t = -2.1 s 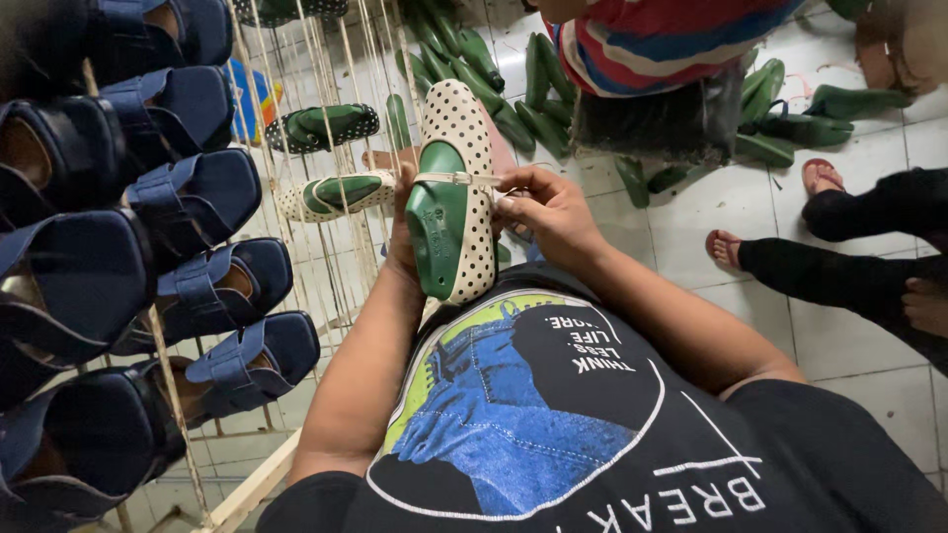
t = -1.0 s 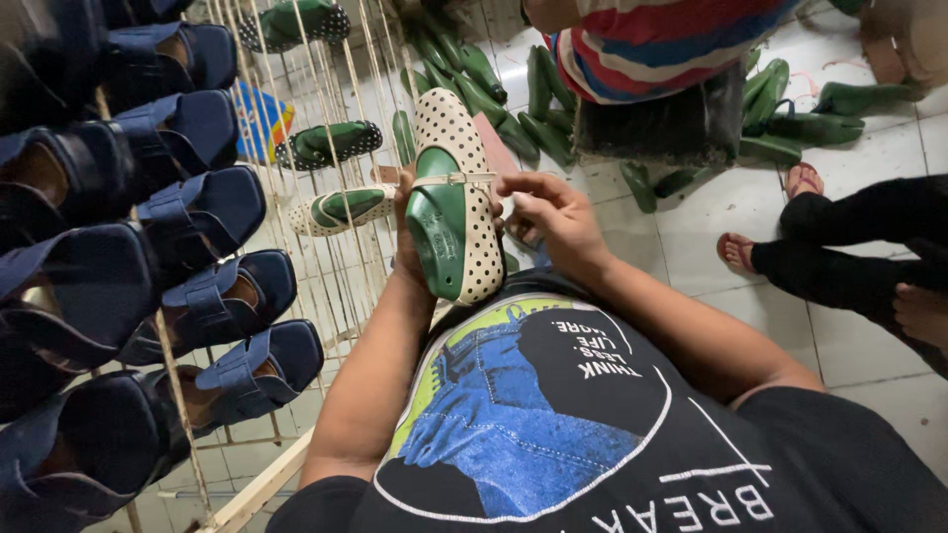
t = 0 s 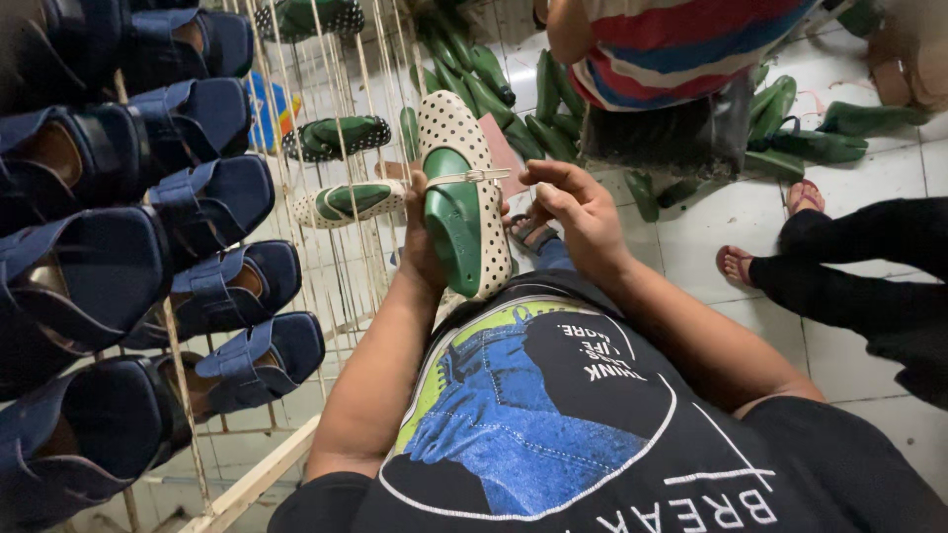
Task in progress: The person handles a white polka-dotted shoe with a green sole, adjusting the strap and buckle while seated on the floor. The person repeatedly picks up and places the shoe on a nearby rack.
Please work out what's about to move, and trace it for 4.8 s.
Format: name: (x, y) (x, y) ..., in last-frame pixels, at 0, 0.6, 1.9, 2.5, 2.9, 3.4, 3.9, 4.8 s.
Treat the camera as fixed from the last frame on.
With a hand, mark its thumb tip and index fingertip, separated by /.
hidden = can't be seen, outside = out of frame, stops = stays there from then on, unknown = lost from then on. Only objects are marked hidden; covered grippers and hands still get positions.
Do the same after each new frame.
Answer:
white polka-dot shoe: (468, 190) (442, 187) (457, 187) (462, 191) (476, 192) (483, 191) (481, 176) (371, 78)
green plastic shoe last: (452, 219) (434, 221) (429, 199) (436, 208) (449, 204) (456, 202) (459, 178) (383, 87)
left hand: (404, 175)/(490, 184) (386, 182)/(474, 189) (471, 217)/(429, 142) (468, 198)/(440, 149) (482, 194)/(452, 149) (490, 194)/(460, 150) (495, 182)/(465, 140) (419, 269)/(429, 259)
right hand: (546, 190)/(531, 166) (494, 192)/(488, 192) (495, 205)/(490, 208) (519, 212)/(511, 205) (514, 206)/(508, 207) (519, 203)/(514, 207) (511, 217)/(515, 176) (384, 109)/(387, 109)

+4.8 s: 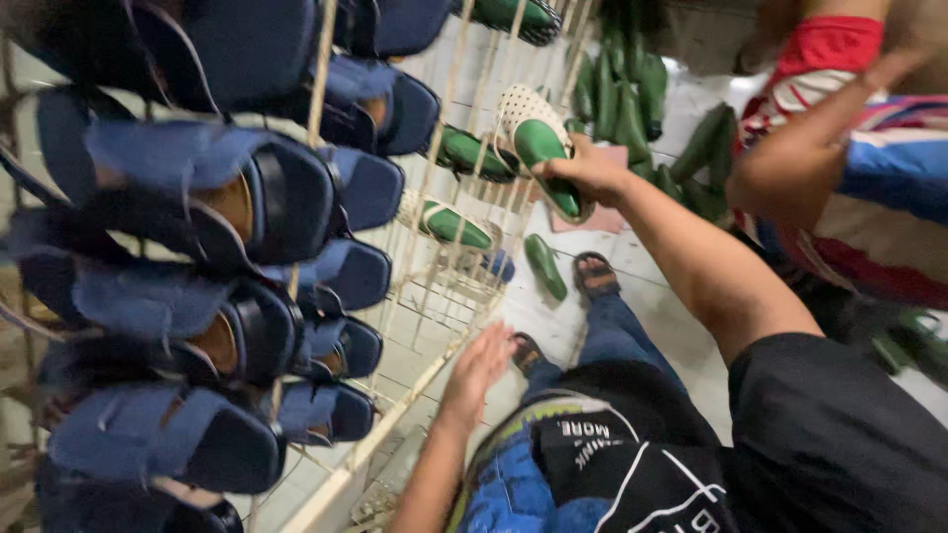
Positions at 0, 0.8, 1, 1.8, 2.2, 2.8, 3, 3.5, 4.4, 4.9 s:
white polka-dot shoe: (539, 142) (477, 88) (480, 88) (480, 112) stops
green plastic shoe last: (547, 160) (480, 89) (481, 89) (478, 109) stops
left hand: (487, 343)/(499, 320) (492, 402)/(488, 396) (488, 404)/(485, 396) (466, 385)/(483, 372) (448, 440)/(473, 453) outside outside outside (463, 429)/(462, 440) (475, 399)/(480, 399)
right hand: (535, 168)/(536, 151) (462, 111)/(481, 81) (478, 101)/(496, 52) (486, 382)/(477, 351) outside/(432, 482) outside outside outside (563, 479)/(564, 489) (573, 429)/(575, 407)

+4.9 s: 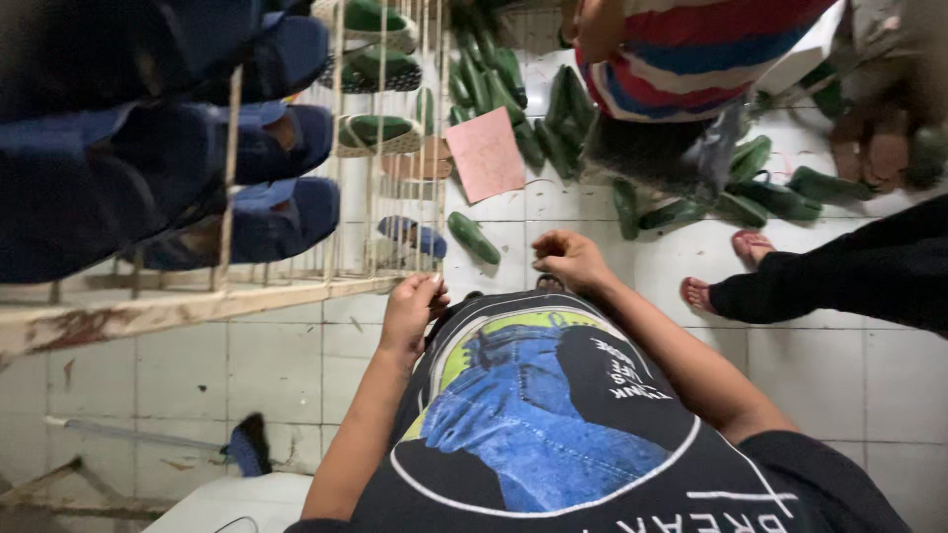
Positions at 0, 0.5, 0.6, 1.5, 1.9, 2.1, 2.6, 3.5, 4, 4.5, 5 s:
white polka-dot shoe: (370, 24) (370, 24) (370, 24) (370, 24) (370, 24) (370, 24) (370, 24) (415, 39) (440, 47) (450, 24) outside
green plastic shoe last: (369, 16) (369, 16) (369, 16) (369, 16) (369, 16) (369, 16) (369, 16) (432, 29) (491, 59) (486, 67) (496, 37)
left hand: (435, 278)/(440, 282) (404, 263)/(396, 245) (411, 254)/(395, 221) (343, 292)/(339, 231) (368, 251)/(351, 233) (374, 260)/(350, 244) (396, 236)/(376, 220) (422, 208)/(412, 187) (395, 14)/(402, 18) (437, 14)/outside outside
right hand: (531, 260)/(526, 241) (542, 219)/(539, 208) (531, 175)/(542, 139) (404, 99)/(414, 60) (376, 85)/(370, 46) (361, 85)/(354, 58) (377, 42)/(395, 38) (440, 57)/(436, 42) (529, 139)/(523, 70) (506, 65)/outside outside

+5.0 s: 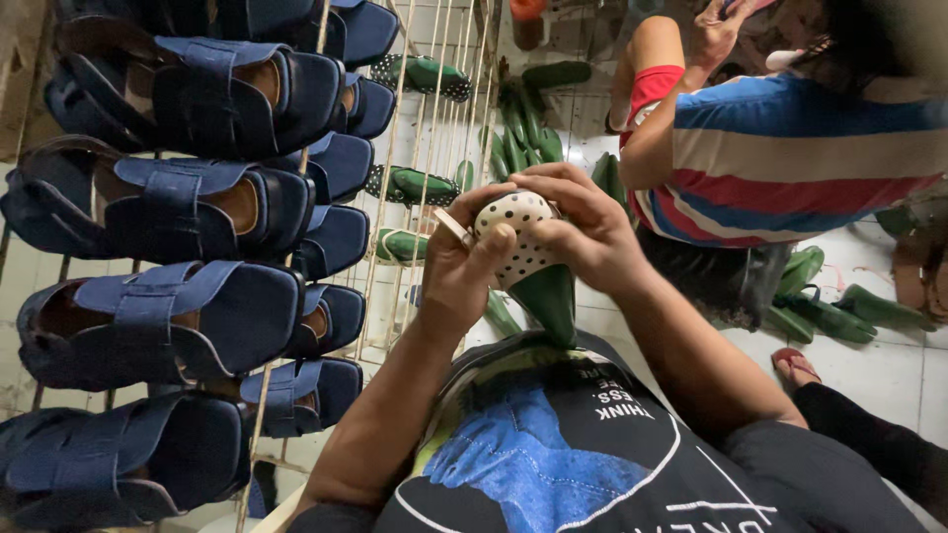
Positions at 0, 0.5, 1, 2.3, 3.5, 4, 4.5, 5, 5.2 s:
white polka-dot shoe: (521, 244) (511, 243) (519, 234) (568, 272) (566, 266) (563, 270) (556, 268) stops
green plastic shoe last: (545, 293) (537, 297) (563, 240) (576, 253) (571, 250) (570, 254) (560, 253) stops
left hand: (505, 229)/(509, 192) (493, 225)/(487, 176) (441, 196)/(441, 177) (530, 258)/(532, 264) (523, 253)/(527, 258) (520, 259)/(522, 269) (511, 261)/(516, 268) stops
right hand: (540, 237)/(524, 185) (572, 305)/(539, 270) (622, 284)/(619, 227) (605, 245)/(609, 245) (593, 237)/(600, 242) (593, 242)/(594, 245) (580, 237)/(585, 242) (575, 241)/(581, 245) (575, 241)/(573, 245)

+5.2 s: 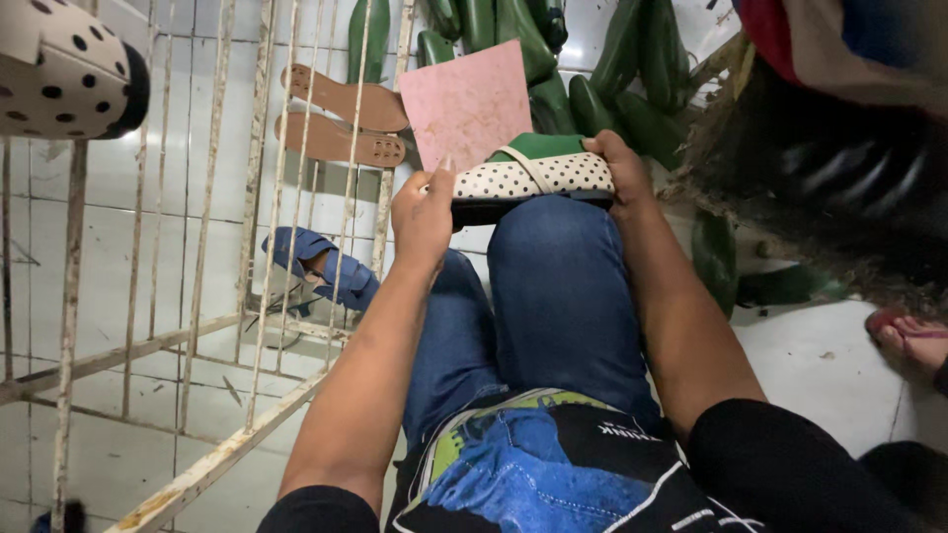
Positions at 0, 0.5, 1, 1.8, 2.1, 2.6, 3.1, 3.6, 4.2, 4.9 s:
white polka-dot shoe: (530, 182) (520, 182) (511, 180) (498, 185) (500, 186) (500, 188) (425, 168) (450, 204) (435, 300) (409, 214)
green plastic shoe last: (542, 145) (531, 146) (522, 146) (507, 151) (506, 152) (507, 145) (481, 124) (535, 203) (405, 114) (286, 139)
left hand: (448, 163)/(452, 188) (428, 172)/(443, 194) (420, 181)/(437, 206) (410, 200)/(430, 222) (411, 199)/(429, 222) (417, 198)/(435, 217) (345, 120)/(330, 118) (357, 133)/(368, 142) (358, 266)/(424, 242) (341, 223)/(387, 183)
right hand: (580, 119)/(574, 127) (575, 121)/(557, 129) (565, 117)/(555, 124) (549, 114)/(536, 129) (554, 116)/(545, 138) (539, 119)/(539, 132) (503, 177)/(493, 101) (558, 259)/(586, 212) (424, 150)/(457, 98) (468, 243)/(450, 195)

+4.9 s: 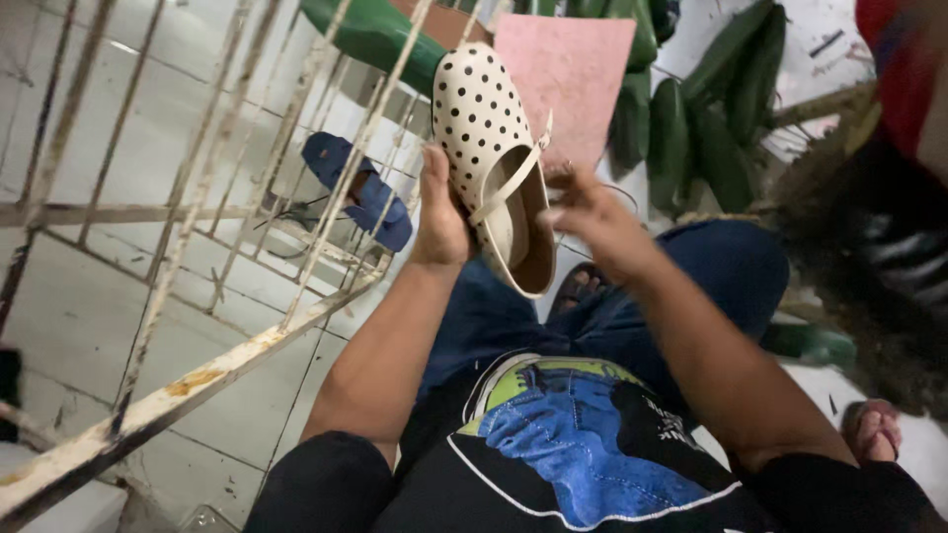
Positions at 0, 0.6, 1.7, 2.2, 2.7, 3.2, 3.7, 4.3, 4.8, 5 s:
white polka-dot shoe: (495, 167) (559, 157) (543, 200) (555, 207) (542, 199) (512, 208) (485, 220) (479, 230) stops
left hand: (428, 154)/(480, 128) (517, 100)/(567, 107) (511, 146)/(535, 137) (542, 153)/(543, 152) (486, 124)/(552, 134) (460, 140)/(535, 157) (446, 156)/(518, 182) (468, 223)/(475, 195) (466, 225)/(485, 211) (469, 231)/(486, 218)
right hand: (544, 216)/(537, 161) (600, 220)/(589, 195) (560, 263)/(566, 269) (548, 254)/(542, 235) (625, 206)/(616, 200) (564, 221)/(558, 195) (544, 207)/(537, 199) (509, 228)/(503, 233) (517, 251)/(512, 237) (494, 257)/(495, 248)

